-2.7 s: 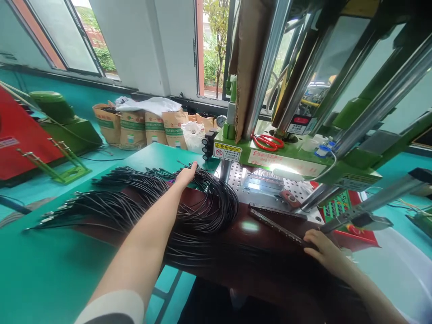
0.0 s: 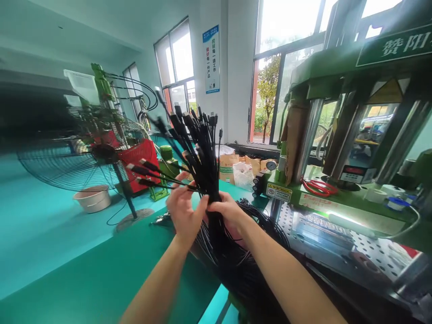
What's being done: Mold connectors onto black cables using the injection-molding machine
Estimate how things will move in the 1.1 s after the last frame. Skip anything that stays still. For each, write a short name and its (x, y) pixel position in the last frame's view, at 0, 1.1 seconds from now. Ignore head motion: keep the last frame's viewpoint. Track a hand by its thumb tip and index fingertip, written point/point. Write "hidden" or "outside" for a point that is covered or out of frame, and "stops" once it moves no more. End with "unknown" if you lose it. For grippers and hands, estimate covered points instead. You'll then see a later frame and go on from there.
large bundle of black cables with molded plugs: (215, 212) (193, 207)
left hand: (210, 199)/(189, 187) (197, 180)/(194, 175)
right hand: (207, 209)/(209, 204) (194, 170)/(198, 174)

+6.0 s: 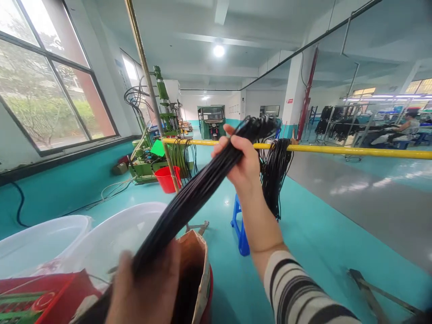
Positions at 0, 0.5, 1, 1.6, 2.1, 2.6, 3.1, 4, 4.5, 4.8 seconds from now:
large bundle of black cables with molded plugs: (199, 191) (243, 181) (225, 176) outside stops
right hand: (233, 138)/(228, 128) (231, 146)/(233, 146) (229, 157)/(232, 154) (225, 218)/(228, 209) (232, 232)/(238, 220) outside outside outside unknown

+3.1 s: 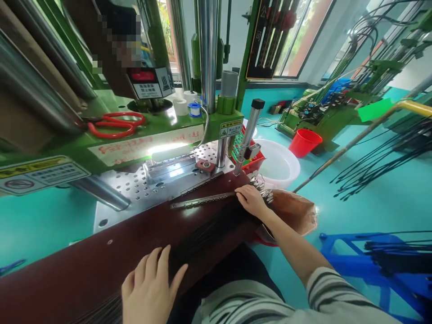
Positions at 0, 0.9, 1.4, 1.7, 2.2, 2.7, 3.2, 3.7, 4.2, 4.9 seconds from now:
small bunch of black cables with bare metal plugs: hidden hidden hidden (248, 220) (242, 226) (255, 224) (250, 218) (253, 224) (238, 207) (234, 210)
left hand: (179, 266)/(167, 248) (212, 224)/(209, 226) (205, 217)/(201, 219) (227, 267)/(229, 265) (232, 228)/(235, 223) (216, 219)/(214, 224) (219, 237)/(219, 246) (223, 263)/(228, 268) (239, 211)/(242, 219) (241, 198)/(243, 206)
right hand: (239, 194)/(235, 192) (245, 194)/(238, 191) (233, 218)/(223, 208) (250, 183)/(243, 188) (231, 209)/(222, 217) (255, 195)/(245, 199) (259, 191)/(252, 187) (265, 185)/(255, 189) (242, 170)/(235, 167) (236, 216)/(212, 196)

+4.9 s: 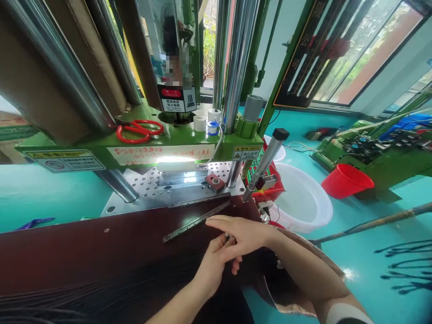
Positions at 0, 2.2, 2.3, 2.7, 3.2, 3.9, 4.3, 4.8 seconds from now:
small bunch of black cables with bare metal plugs: (224, 249) hidden (188, 287) (178, 284) (189, 281) (186, 283) (188, 280) (184, 283)
right hand: (221, 261)/(205, 223) (215, 245)/(208, 233) (214, 247)/(207, 233) (214, 243)/(208, 231) (215, 242)/(208, 230) (212, 245)/(206, 234) (213, 245)/(207, 233) (208, 250)/(205, 234)

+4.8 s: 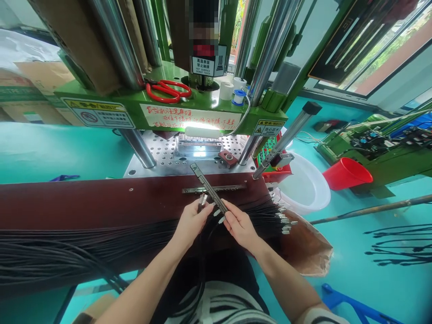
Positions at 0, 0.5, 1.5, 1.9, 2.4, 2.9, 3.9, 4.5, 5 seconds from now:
small bunch of black cables with bare metal plugs: (206, 234) (206, 233) (205, 233) (203, 233) (204, 231) (200, 230) (211, 175) (205, 162) (206, 171)
long metal jig bar: (211, 192) (212, 191) (209, 194) (206, 197) (209, 195) (204, 196) (207, 142) hidden hidden
left hand: (215, 204)/(208, 211) (205, 199)/(200, 205) (194, 195)/(197, 203) (197, 194)/(196, 204) (183, 190)/(183, 201) (188, 193)/(184, 207) (223, 184)/(224, 186) (213, 157)/(215, 159) (198, 148)/(193, 149)
right hand: (226, 211)/(221, 200) (229, 207)/(221, 199) (226, 209)/(219, 201) (224, 212)/(217, 203) (227, 209)/(220, 201) (224, 212)/(216, 203) (222, 142)/(222, 140) unknown

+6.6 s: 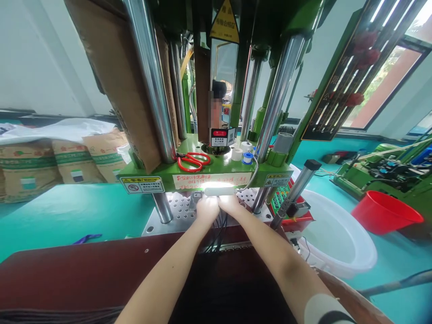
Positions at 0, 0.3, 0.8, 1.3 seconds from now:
right hand: (218, 194)/(217, 193) (217, 194)/(214, 192) (221, 202)/(222, 200) (218, 199)/(218, 199)

